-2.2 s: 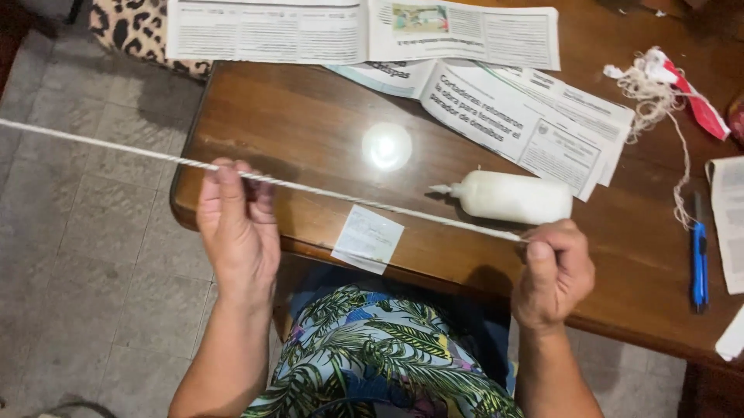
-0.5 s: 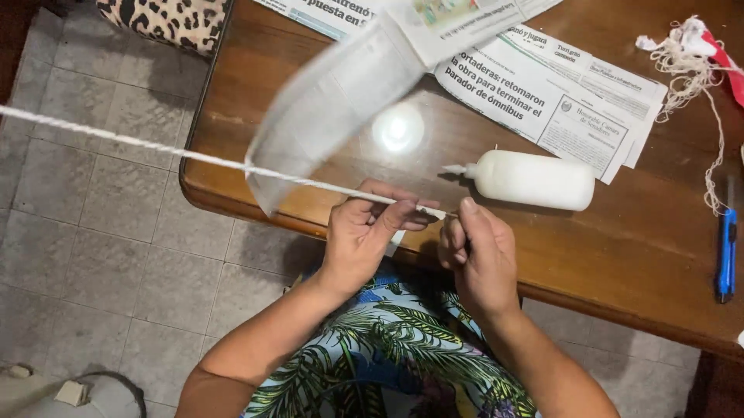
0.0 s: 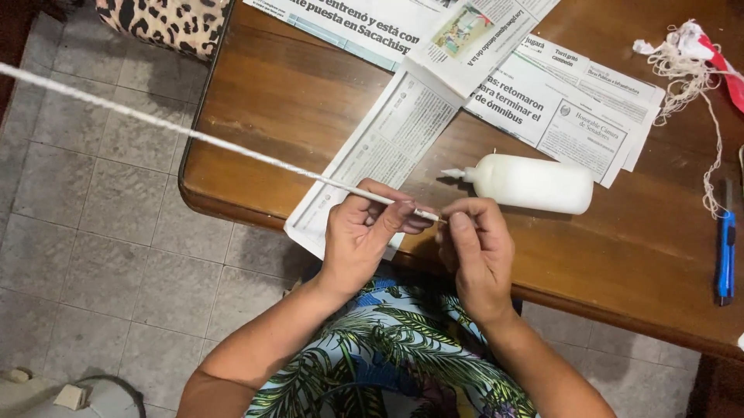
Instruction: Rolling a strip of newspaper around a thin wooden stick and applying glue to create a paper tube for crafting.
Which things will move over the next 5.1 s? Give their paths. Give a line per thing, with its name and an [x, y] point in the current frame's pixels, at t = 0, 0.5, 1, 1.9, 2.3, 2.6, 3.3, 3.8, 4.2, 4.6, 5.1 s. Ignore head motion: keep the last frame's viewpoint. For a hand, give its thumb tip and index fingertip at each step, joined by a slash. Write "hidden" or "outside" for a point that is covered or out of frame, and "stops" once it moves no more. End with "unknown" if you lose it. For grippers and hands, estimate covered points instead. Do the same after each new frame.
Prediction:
rolled newspaper tube on a thin wooden stick: [221, 143] [233, 111] [224, 117] [231, 119] [250, 119] [278, 121] [222, 147] [193, 161] [291, 126] [621, 165] [627, 205]
left hand: [417, 202]/[417, 203] [414, 205]/[413, 205] [415, 211]/[412, 213] [424, 216]/[420, 220] [427, 213]/[427, 220] [427, 210]/[417, 233] [411, 214]/[411, 220] [416, 228]/[419, 226] [421, 227]/[402, 230] [451, 258]/[453, 231] [443, 254]/[443, 235]
right hand: [461, 214]/[443, 215] [442, 222]/[438, 219] [435, 237]/[443, 232] [450, 232]/[444, 235] [448, 228]/[440, 230] [445, 228]/[438, 231] [464, 234]/[473, 230] [426, 240]/[424, 231] [435, 240]/[440, 210] [520, 202]/[524, 196] [567, 204]/[570, 203]

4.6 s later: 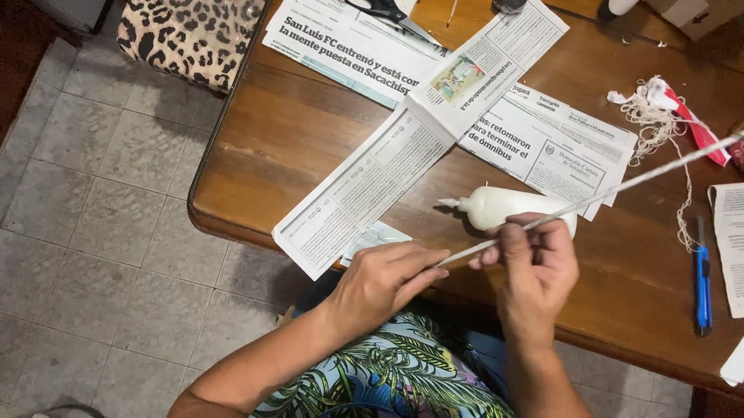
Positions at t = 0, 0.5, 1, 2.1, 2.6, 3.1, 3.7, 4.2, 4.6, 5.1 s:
rolled newspaper tube on a thin wooden stick: [593, 199] [600, 233] [581, 236] [613, 245] [612, 248] [608, 229] [607, 200] [606, 166] [605, 175] [571, 136]
left hand: [445, 279]/[448, 254] [438, 275]/[439, 257] [421, 259]/[435, 238] [440, 262]/[446, 247] [439, 266]/[448, 256] [443, 303]/[460, 304] [445, 301]/[449, 307] [451, 281]/[454, 283] [447, 292]/[455, 298] [447, 279]/[447, 282]
right hand: [507, 229]/[511, 224] [548, 231]/[552, 231] [561, 231]/[562, 230] [558, 239]/[558, 236] [550, 246]/[551, 237] [546, 260]/[535, 224] [526, 252]/[521, 207] [508, 234]/[510, 208] [519, 240]/[514, 209] [475, 243]/[477, 225]

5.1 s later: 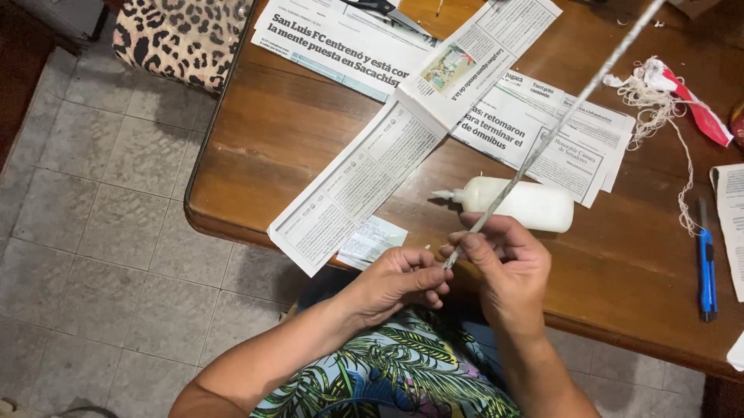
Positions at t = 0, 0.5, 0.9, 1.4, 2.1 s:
rolled newspaper tube on a thin wooden stick: [563, 122] [508, 146] [258, 122] [288, 127] [268, 111]
left hand: [443, 271]/[444, 275] [439, 315]/[450, 306] [382, 205]/[391, 193] [370, 202]/[391, 199] [307, 155]/[333, 161]
right hand: [468, 235]/[470, 216] [484, 228]/[470, 210] [426, 254]/[423, 240] [425, 262]/[423, 265] [418, 282]/[414, 290]

